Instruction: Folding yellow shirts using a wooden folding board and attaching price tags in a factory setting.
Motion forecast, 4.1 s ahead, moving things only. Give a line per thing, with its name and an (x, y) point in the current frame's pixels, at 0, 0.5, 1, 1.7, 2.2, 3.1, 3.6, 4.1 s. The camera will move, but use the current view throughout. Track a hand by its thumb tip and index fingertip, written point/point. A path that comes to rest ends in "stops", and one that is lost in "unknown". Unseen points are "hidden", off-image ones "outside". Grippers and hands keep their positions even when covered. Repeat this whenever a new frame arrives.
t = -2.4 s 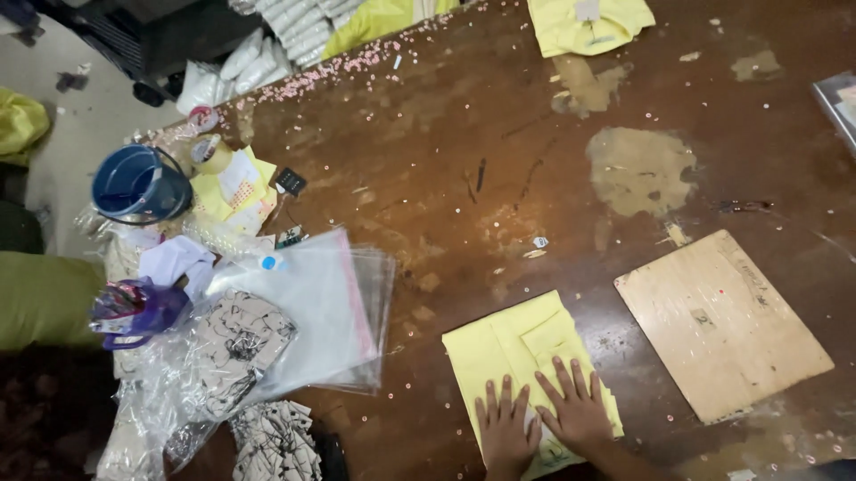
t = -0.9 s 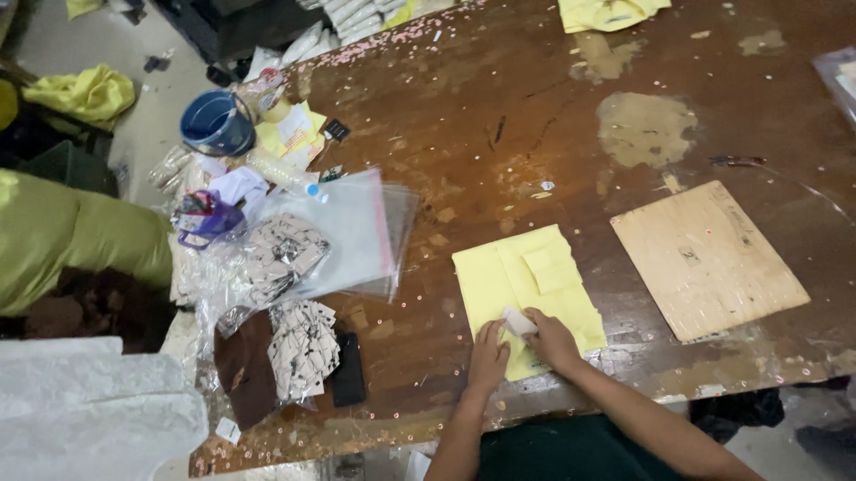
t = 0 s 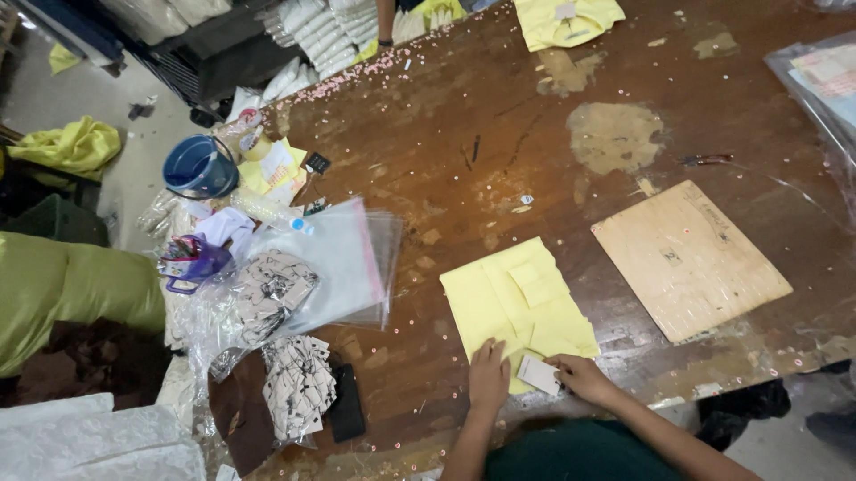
folded yellow shirt: (518, 311) (513, 308) (503, 306) (512, 302) (517, 313) (476, 199) (404, 84) (395, 55)
left hand: (506, 360)/(504, 341) (526, 373)/(517, 346) (520, 366)/(516, 340) (519, 360)/(516, 338) (520, 362)/(513, 338) (498, 323)/(488, 296) (455, 204)/(441, 184) (491, 298)/(483, 272)
right hand: (557, 370)/(545, 362) (550, 382)/(534, 361) (541, 373)/(533, 349) (538, 374)/(530, 346) (543, 376)/(530, 348) (503, 327)/(488, 293) (448, 198)/(439, 177) (420, 160)/(420, 140)

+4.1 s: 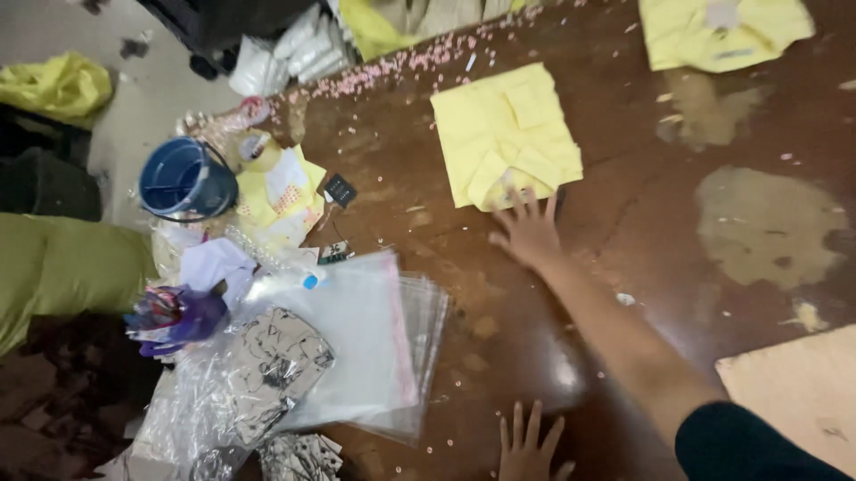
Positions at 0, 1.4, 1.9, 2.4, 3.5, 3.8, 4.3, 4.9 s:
left hand: (570, 459)/(561, 416) outside outside outside outside outside outside outside
right hand: (491, 240)/(492, 206) outside outside outside outside outside outside outside

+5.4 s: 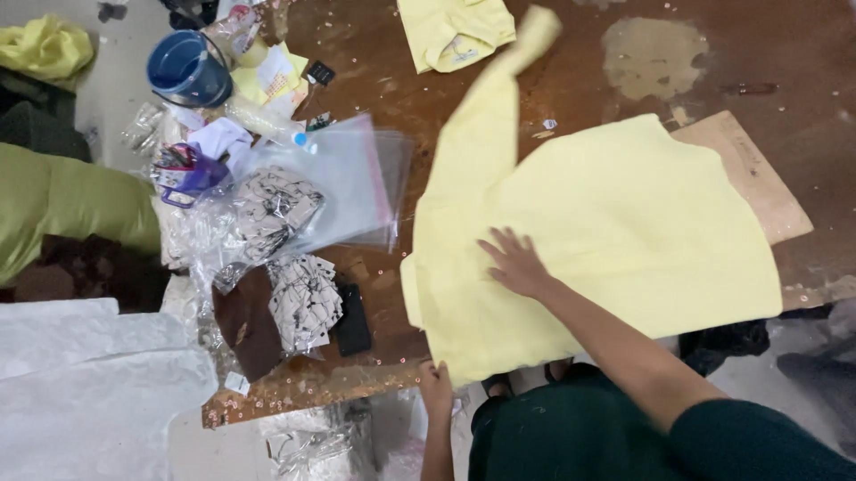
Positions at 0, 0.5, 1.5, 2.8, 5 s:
yellow long-sleeved shirt: (588, 247) (582, 253) (578, 245) (572, 236) (588, 243)
wooden folding board: (749, 174) (749, 174) (749, 174) (749, 174) (553, 251)
left hand: (441, 362)/(439, 366) (478, 299)/(468, 279) (458, 282)/(444, 272) (473, 220)/(460, 201) (415, 337)/(416, 328)
right hand: (492, 267)/(482, 239) (607, 277)/(618, 255) (701, 193)/(724, 180) (611, 180)/(615, 156) (615, 203)/(619, 200)

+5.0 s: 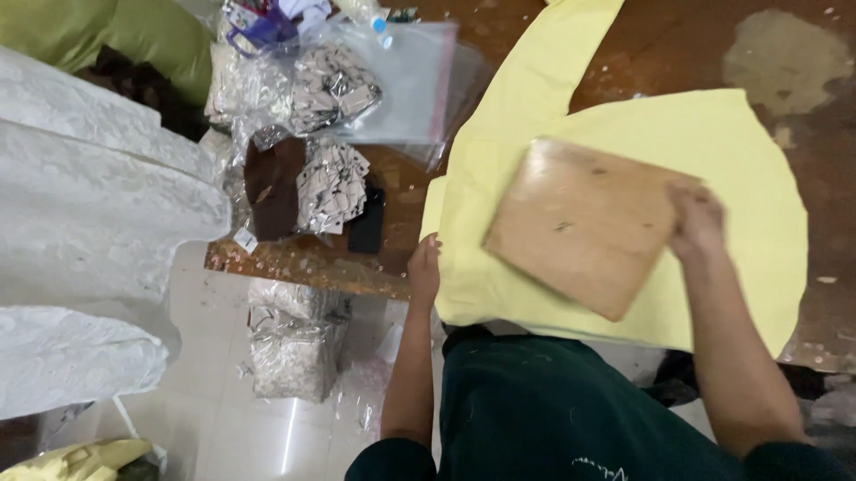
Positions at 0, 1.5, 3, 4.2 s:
yellow long-sleeved shirt: (642, 214) (625, 222) (625, 222) (627, 236)
wooden folding board: (593, 224) (486, 218) (486, 216) (496, 205)
left hand: (436, 243)/(438, 237) (449, 254)/(431, 231) (503, 262)/(491, 230) (479, 336)/(473, 321)
right hand: (680, 194)/(685, 193) (531, 288)/(536, 258) (518, 284)/(528, 252) (695, 355)/(662, 340)

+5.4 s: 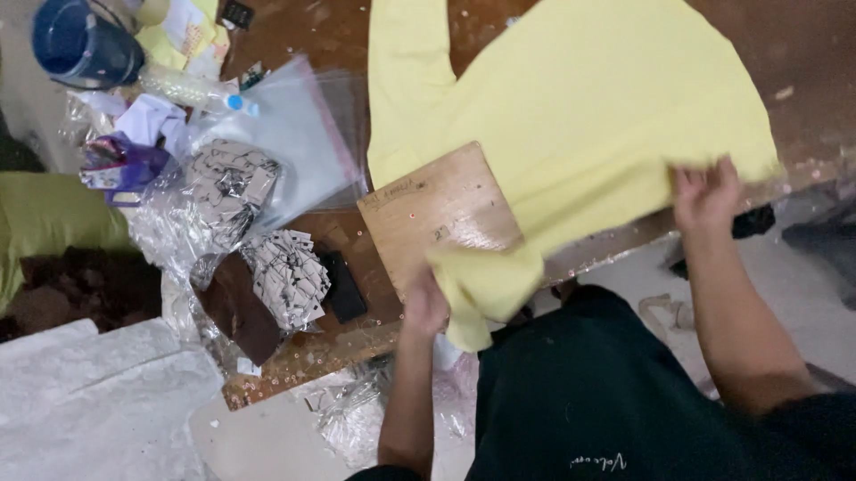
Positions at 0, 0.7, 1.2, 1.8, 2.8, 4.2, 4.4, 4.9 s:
yellow long-sleeved shirt: (588, 127) (582, 138) (574, 137) (579, 124) (577, 126) (579, 129) (574, 125) (559, 113)
left hand: (427, 270)/(442, 260) (485, 307)/(474, 292) (452, 309)/(448, 317) (445, 300)/(448, 307) (514, 255)/(500, 240) (490, 215)/(470, 199) (478, 211)/(465, 202) (393, 118)/(373, 109)
right hand: (719, 161)/(722, 151) (652, 210)/(650, 192) (649, 132)/(645, 113) (633, 164)/(634, 138) (532, 81)/(529, 67) (647, 106)/(665, 94) (652, 104)/(669, 92) outside

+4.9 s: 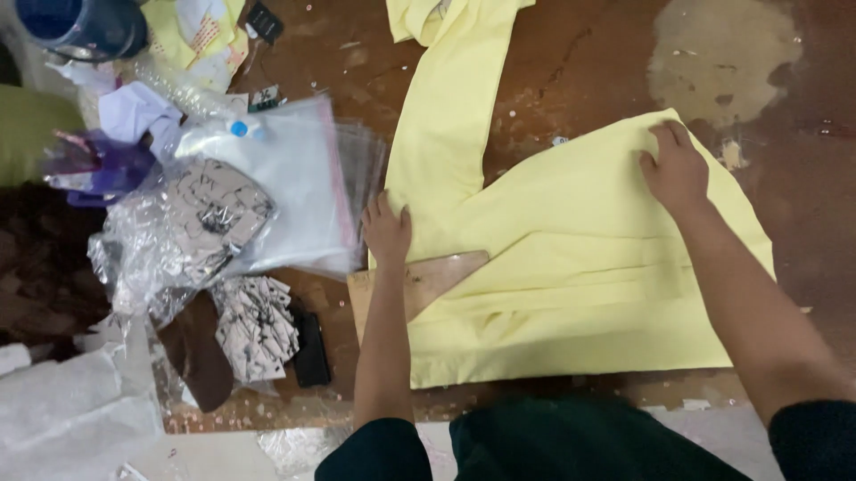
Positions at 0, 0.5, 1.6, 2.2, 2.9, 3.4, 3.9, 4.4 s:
yellow long-sleeved shirt: (575, 261) (561, 262) (578, 328) (572, 335) (564, 310) (554, 302) (565, 341) (581, 362)
left hand: (403, 210)/(384, 194) (389, 203)/(382, 217) (404, 352)/(401, 350) (459, 336)/(443, 305) (463, 331)/(455, 301) (457, 325)/(449, 295) (405, 348)/(405, 331) (450, 388)/(450, 367)
right hand: (646, 159)/(652, 135) (655, 144)/(660, 144) (696, 324)/(694, 309) (658, 327)/(671, 296) (476, 193)/(488, 175) (415, 180)/(424, 175) outside (444, 412)/(434, 397)

